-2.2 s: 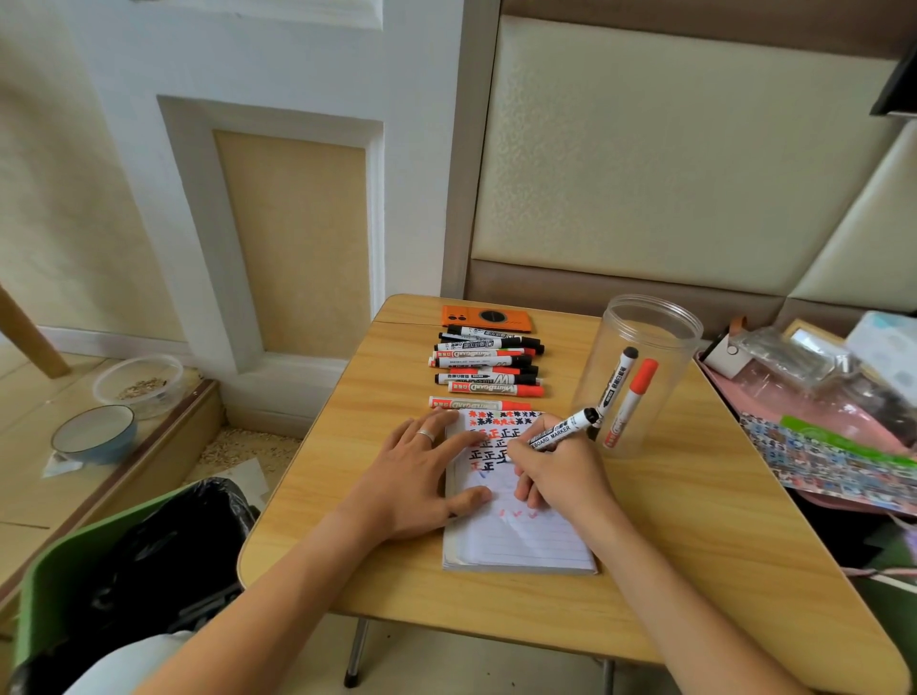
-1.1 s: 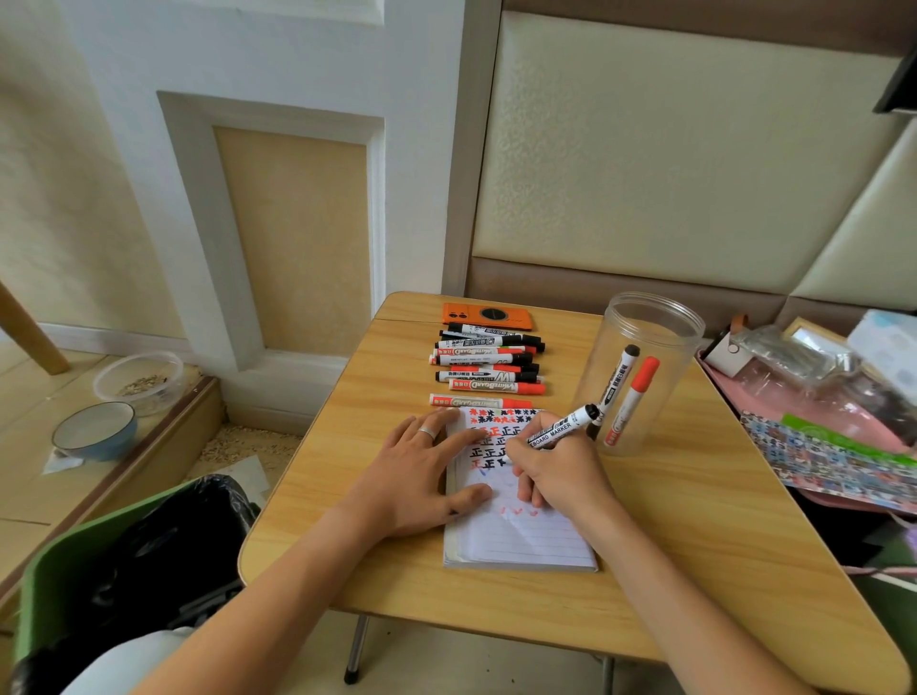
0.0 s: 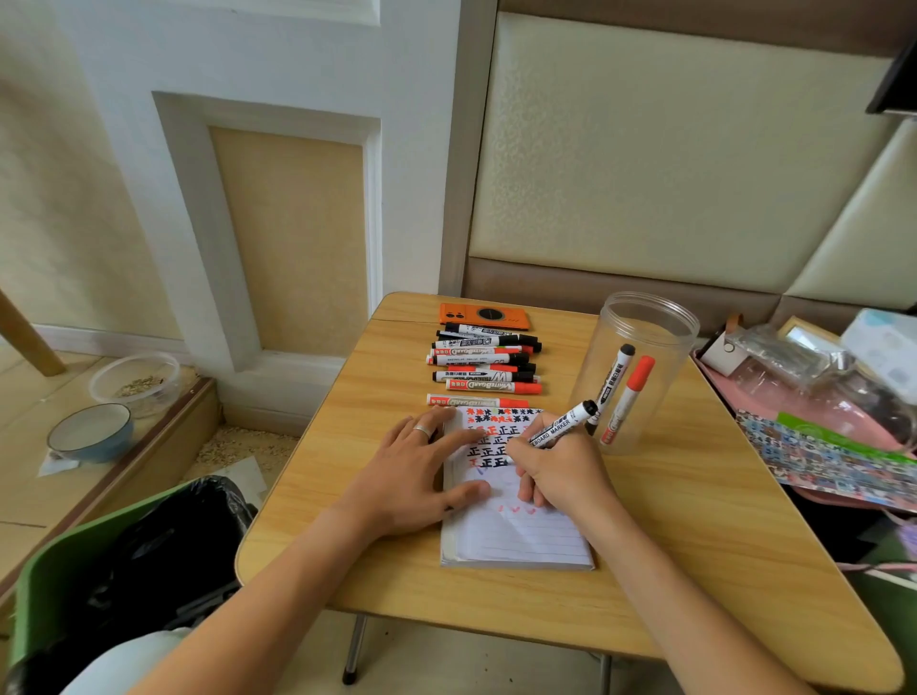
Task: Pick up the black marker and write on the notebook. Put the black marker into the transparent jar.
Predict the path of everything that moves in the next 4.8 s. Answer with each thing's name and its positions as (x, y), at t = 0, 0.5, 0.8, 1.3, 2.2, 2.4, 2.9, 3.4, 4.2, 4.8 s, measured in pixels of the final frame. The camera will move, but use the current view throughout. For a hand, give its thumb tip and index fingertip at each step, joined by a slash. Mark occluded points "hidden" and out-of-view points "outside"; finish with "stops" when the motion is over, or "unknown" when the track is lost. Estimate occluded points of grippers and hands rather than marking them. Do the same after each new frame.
black marker: (562, 426) (544, 428) (538, 432) (510, 430) (477, 454) (478, 453) (480, 453) (615, 324) (613, 407) (614, 386)
black marker cap: hidden (432, 428) (451, 432) (447, 434) (425, 451) (425, 450) (428, 449) (553, 353) (586, 425) (583, 419)
left hand: (485, 480)/(483, 426) (429, 436)/(430, 424) (446, 440)/(454, 424) (450, 442)/(461, 429) (469, 460)/(474, 446) (469, 457)/(468, 450) (471, 452)/(468, 449) (466, 461)/(484, 433) (472, 454)/(478, 440) (464, 446)/(476, 437)
right hand: (514, 444)/(521, 450) (509, 416)/(503, 432) (509, 423)/(503, 431) (494, 421)/(487, 425) (475, 465)/(480, 451) (474, 461)/(481, 449) (479, 447)/(484, 457) (643, 292)/(650, 276) (618, 316)/(636, 356) (548, 328)/(539, 328)

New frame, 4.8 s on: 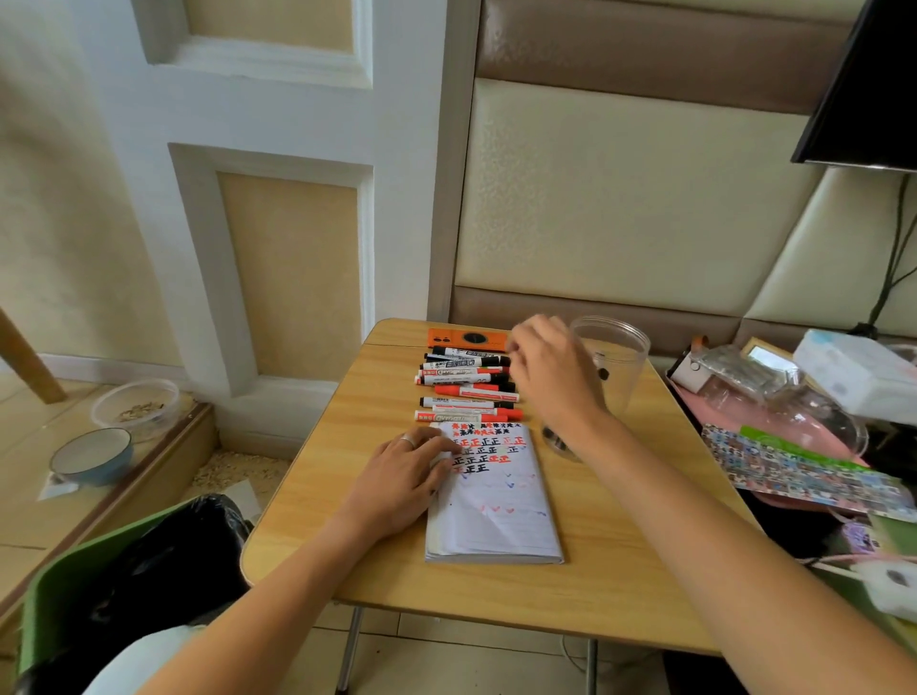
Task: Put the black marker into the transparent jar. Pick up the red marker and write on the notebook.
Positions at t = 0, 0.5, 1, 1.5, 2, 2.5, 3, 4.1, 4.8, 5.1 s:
red marker: (461, 417) (454, 418) (472, 400) (484, 439) (466, 465) (467, 465) (487, 445) (524, 426) (538, 432) (533, 434)
red marker cap: (494, 418) (472, 427) (447, 436) (446, 447) (438, 447) (430, 447) (423, 448) (433, 472) stops
left hand: (448, 456)/(459, 448) (446, 451)/(460, 444) (446, 443)/(449, 435) (443, 439)/(438, 456) (449, 453)/(443, 468) (441, 451)/(438, 467) (432, 449)/(426, 445) (457, 478)/(460, 441) stops
right hand: (520, 348)/(513, 348) (463, 416)/(462, 411) (461, 410)/(458, 399) (498, 429)/(496, 434) (449, 469)/(454, 463) (442, 466)/(451, 461) (483, 448)/(487, 456) (506, 432)/(500, 410) (497, 453)/(503, 457) (494, 454)/(499, 463)

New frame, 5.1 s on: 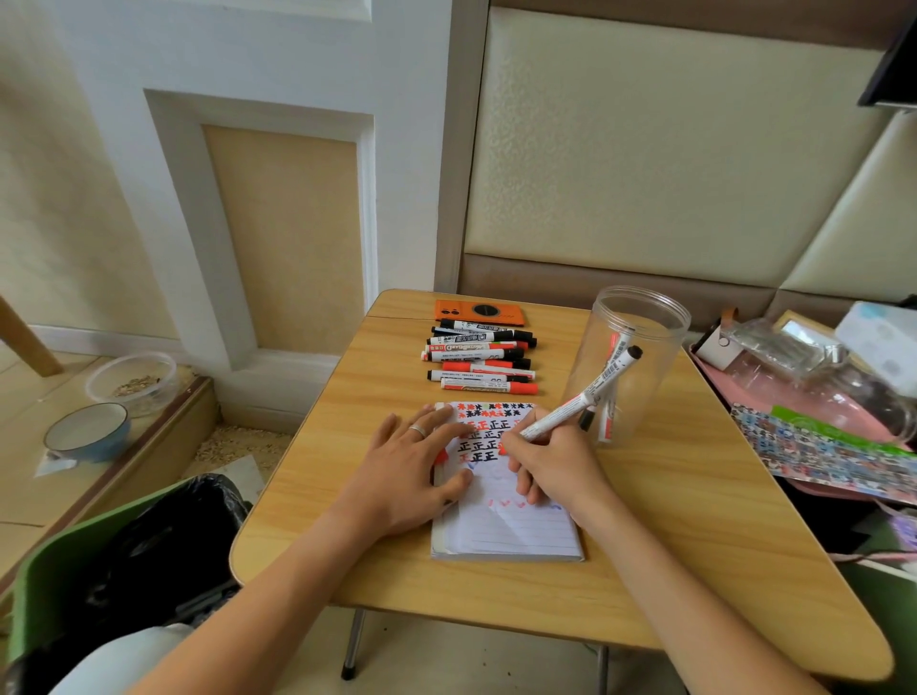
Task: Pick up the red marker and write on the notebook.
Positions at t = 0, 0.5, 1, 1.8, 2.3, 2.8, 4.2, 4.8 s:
red marker: (553, 418) (556, 418) (556, 417) (551, 416) (552, 413) (531, 423) (474, 448) (474, 446)
red marker cap: (441, 457) (441, 457) (441, 457) (440, 457) (440, 458) (440, 456) (427, 446) (427, 444)
left hand: (469, 466)/(471, 422) (469, 467)/(471, 422) (469, 467)/(471, 421) (467, 467)/(471, 422) (470, 467)/(473, 422) (448, 465)/(462, 423) (461, 452)/(461, 443) (462, 451)/(459, 443)
right hand: (509, 439)/(515, 449) (513, 440)/(518, 450) (513, 438)/(517, 455) (507, 439)/(514, 453) (512, 443)/(517, 464) (474, 428)/(488, 439) (465, 456)/(477, 448) (475, 443)/(480, 446)

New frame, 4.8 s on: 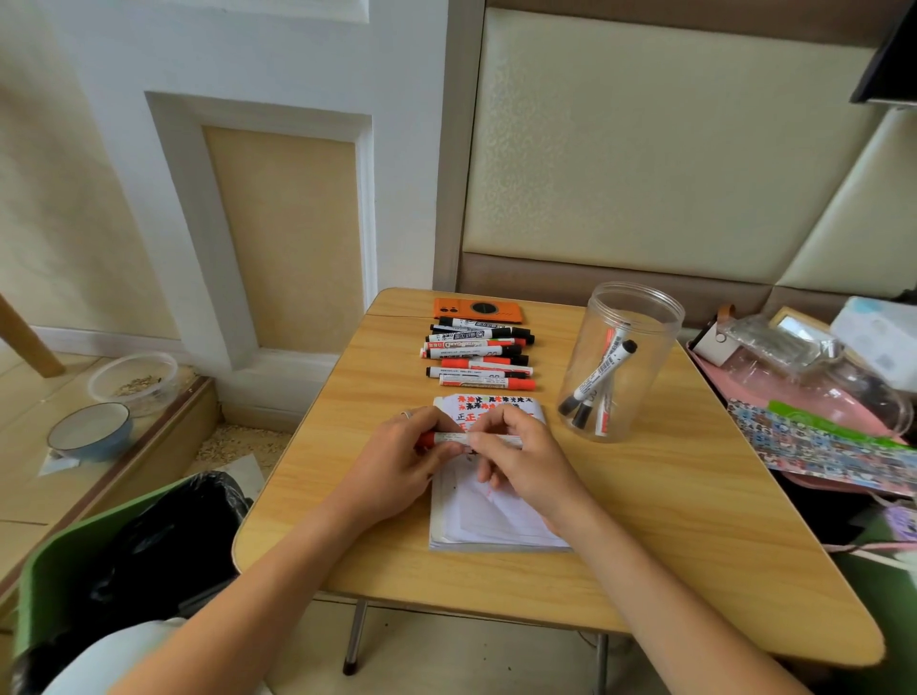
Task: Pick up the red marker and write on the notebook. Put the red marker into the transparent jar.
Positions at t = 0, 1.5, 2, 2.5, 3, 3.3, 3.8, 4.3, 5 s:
red marker: (471, 440) (619, 412) (608, 395) (595, 378) stops
red marker with red label: (487, 381) (487, 381) (487, 381) (475, 377) (487, 398) (487, 408) (481, 435) (470, 450) (487, 436)
red marker cap: (521, 384) (521, 384) (521, 384) (486, 410) (450, 436) (446, 432) hidden hidden hidden
left hand: (460, 444)/(457, 437) (463, 457)/(467, 423) (462, 454)/(467, 419) (466, 455)/(469, 417) (465, 440)/(463, 419) (459, 431)/(451, 432) (460, 432)/(456, 444) (455, 435)/(447, 455) (458, 431)/(441, 457)
right hand: (473, 437)/(477, 440) (595, 316)/(611, 329) (518, 335)/(503, 332) (495, 379)/(486, 360) (463, 423)/(465, 411) (502, 390)/(505, 397) (472, 436)/(479, 433) (458, 454)/(464, 446) (453, 451)/(467, 447)

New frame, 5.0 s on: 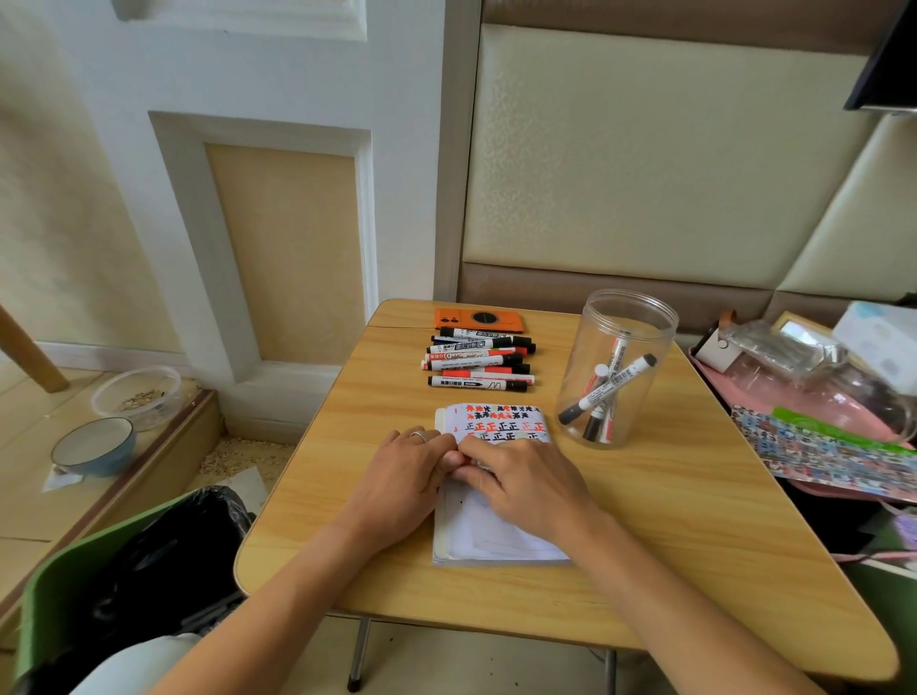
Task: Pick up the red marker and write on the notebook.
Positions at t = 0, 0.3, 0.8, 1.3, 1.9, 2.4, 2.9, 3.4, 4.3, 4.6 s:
red marker with red label: (489, 449) (496, 442) (502, 443) (535, 433) (573, 426) (570, 427) stops
left hand: (459, 444)/(443, 470) (455, 437)/(447, 446) (461, 458)/(452, 442) (476, 473)/(473, 426) (484, 484)/(480, 425) stops
right hand: (455, 465)/(469, 460) (486, 441)/(488, 431) (501, 437)/(497, 425) (545, 412)/(521, 387) (517, 431)/(521, 436) (519, 439)/(530, 449) stops

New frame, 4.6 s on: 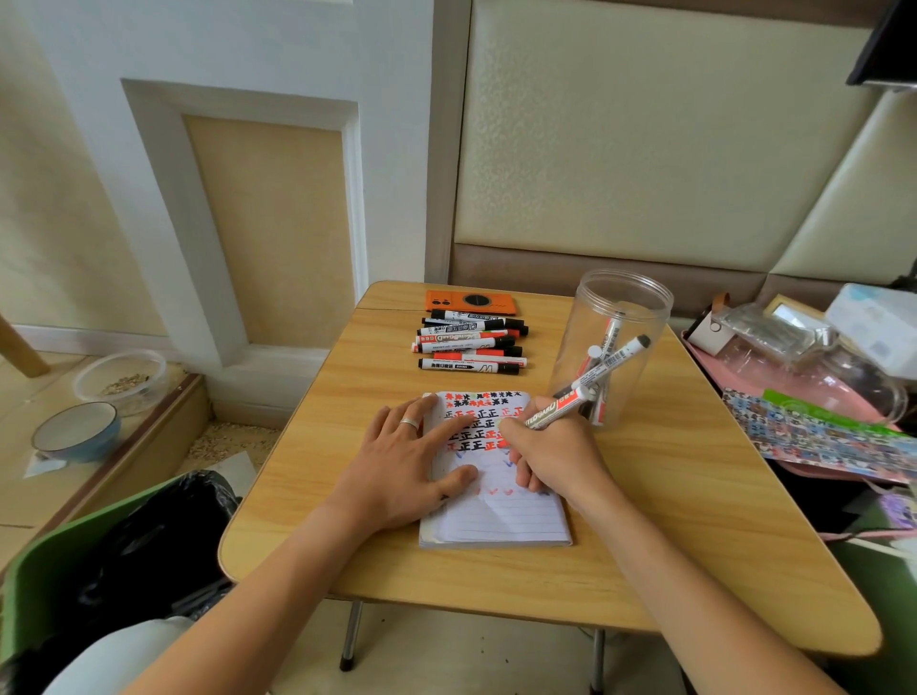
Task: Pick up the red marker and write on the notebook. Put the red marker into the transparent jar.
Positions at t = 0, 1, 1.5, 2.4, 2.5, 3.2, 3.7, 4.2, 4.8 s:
red marker with red label: (557, 407) (551, 411) (533, 425) (502, 426) (497, 425) (482, 432) (475, 441) (476, 437) (673, 207)
red marker cap: hidden hidden (408, 425) (448, 443) (446, 439) (432, 430) (425, 441) (427, 438) (624, 243)
left hand: (473, 466)/(469, 410) (466, 449)/(453, 384) (403, 427)/(402, 426) (465, 448)/(461, 437) (462, 445)/(457, 435) (458, 436)/(459, 427) (460, 445)/(453, 441) (462, 443)/(457, 433) (463, 449)/(459, 417)
right hand: (508, 427)/(517, 438) (494, 416)/(506, 425) (486, 431)/(498, 441) (475, 408)/(468, 427) (498, 386)/(471, 418) (472, 439)/(475, 421) (465, 441)/(475, 441) (481, 434)/(484, 434) (710, 187)/(717, 166)

